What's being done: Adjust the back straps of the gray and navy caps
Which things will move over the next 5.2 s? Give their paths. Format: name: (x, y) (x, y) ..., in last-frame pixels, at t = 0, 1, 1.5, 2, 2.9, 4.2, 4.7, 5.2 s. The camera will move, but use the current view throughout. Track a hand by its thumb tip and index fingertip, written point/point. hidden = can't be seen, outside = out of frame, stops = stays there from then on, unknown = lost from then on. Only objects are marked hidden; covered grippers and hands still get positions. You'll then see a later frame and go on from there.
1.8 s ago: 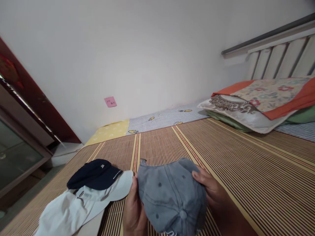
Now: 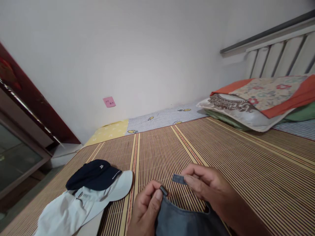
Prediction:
gray baseball cap: (187, 222) (188, 219) (189, 222) (189, 224) (188, 222) (190, 218) (189, 214) (187, 213)
left hand: (162, 187)/(165, 196) (169, 190)/(175, 201) (169, 193)/(171, 204) (171, 195)/(171, 206) (171, 191)/(168, 198) (163, 194)/(163, 199) (163, 189)/(166, 188) (175, 190)/(174, 192)
right hand: (182, 174)/(184, 187) (178, 184)/(186, 195) (178, 198)/(191, 205) (176, 198)/(189, 207) (174, 197)/(173, 195) (185, 199)/(183, 190) (183, 193)/(179, 188) (177, 190)/(175, 186)

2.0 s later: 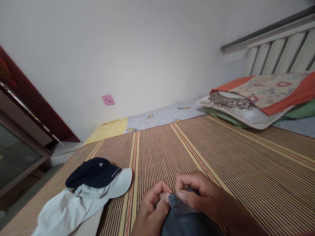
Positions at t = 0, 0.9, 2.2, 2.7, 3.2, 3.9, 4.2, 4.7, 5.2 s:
gray baseball cap: (187, 220) (186, 218) (189, 214) (187, 210) (185, 209) (191, 211) (191, 212) (192, 212) (192, 209)
left hand: (170, 191)/(170, 203) (170, 188)/(167, 195) (162, 191)/(162, 196) (162, 186)/(165, 185) (173, 186)/(173, 189) (181, 186)/(180, 186) (181, 187)/(180, 185) (179, 184)/(181, 189) (182, 182)/(183, 189)
right hand: (175, 195)/(187, 204) (172, 194)/(172, 192) (183, 196)/(182, 187) (181, 190)/(178, 185) (176, 187)/(174, 183) (178, 177)/(168, 169) (193, 184)/(179, 173) (182, 173)/(182, 177) (186, 175)/(184, 179)

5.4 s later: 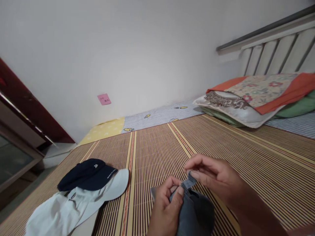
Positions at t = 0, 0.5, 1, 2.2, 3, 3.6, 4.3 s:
left hand: (183, 185)/(184, 192) (181, 188)/(183, 191) (183, 187)/(182, 188) (176, 185)/(175, 191) (175, 184)/(177, 189) (175, 182)/(179, 181) (174, 182)/(177, 184)
right hand: (188, 171)/(185, 170) (180, 181)/(183, 184) (178, 178)/(180, 181) (182, 185)/(178, 180) (186, 183)/(175, 189) (178, 180)/(168, 183) (177, 180)/(171, 178)

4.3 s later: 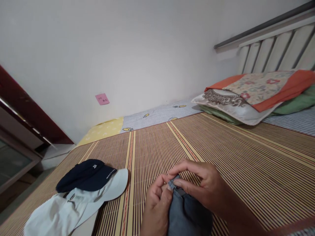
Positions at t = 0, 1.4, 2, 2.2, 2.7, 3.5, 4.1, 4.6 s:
gray baseball cap: (187, 212) (181, 211) (178, 208) (180, 209) (179, 207) (174, 209) (184, 210) (185, 208)
left hand: (172, 181)/(176, 183) (169, 178)/(166, 185) (167, 176)/(166, 188) (169, 177)/(167, 187) (167, 176)/(167, 186) (167, 177)/(164, 185) (160, 178)/(171, 181) (162, 183)/(165, 176)
right hand: (175, 179)/(169, 177) (172, 187)/(174, 187) (175, 181)/(172, 190) (174, 184)/(172, 193) (174, 189)/(173, 196) (174, 200)/(172, 208) (174, 182)/(172, 185) (182, 167)/(179, 174)

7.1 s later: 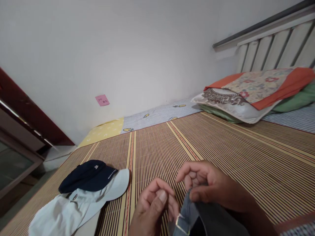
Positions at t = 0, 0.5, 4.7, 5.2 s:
gray baseball cap: (207, 218) (207, 215) (138, 195) (157, 176)
left hand: (167, 193)/(172, 195) (185, 202)/(175, 199) unknown
right hand: (187, 200)/(178, 185) (185, 184)/(180, 174) (159, 179)/(154, 180) (172, 163)/(167, 163)

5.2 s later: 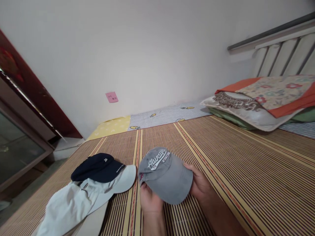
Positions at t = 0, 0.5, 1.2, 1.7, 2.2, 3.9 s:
gray baseball cap: (165, 174) (175, 185) (179, 182) (166, 179) (176, 183) (207, 135)
left hand: (147, 172)/(151, 167) (155, 168)/(161, 161) (157, 167)/(166, 163) (149, 170)/(154, 166) unknown
right hand: (183, 162)/(177, 162) (194, 154)/(174, 160) (201, 147)/(183, 145) (185, 156)/(172, 156) (202, 195)/(196, 194) unknown

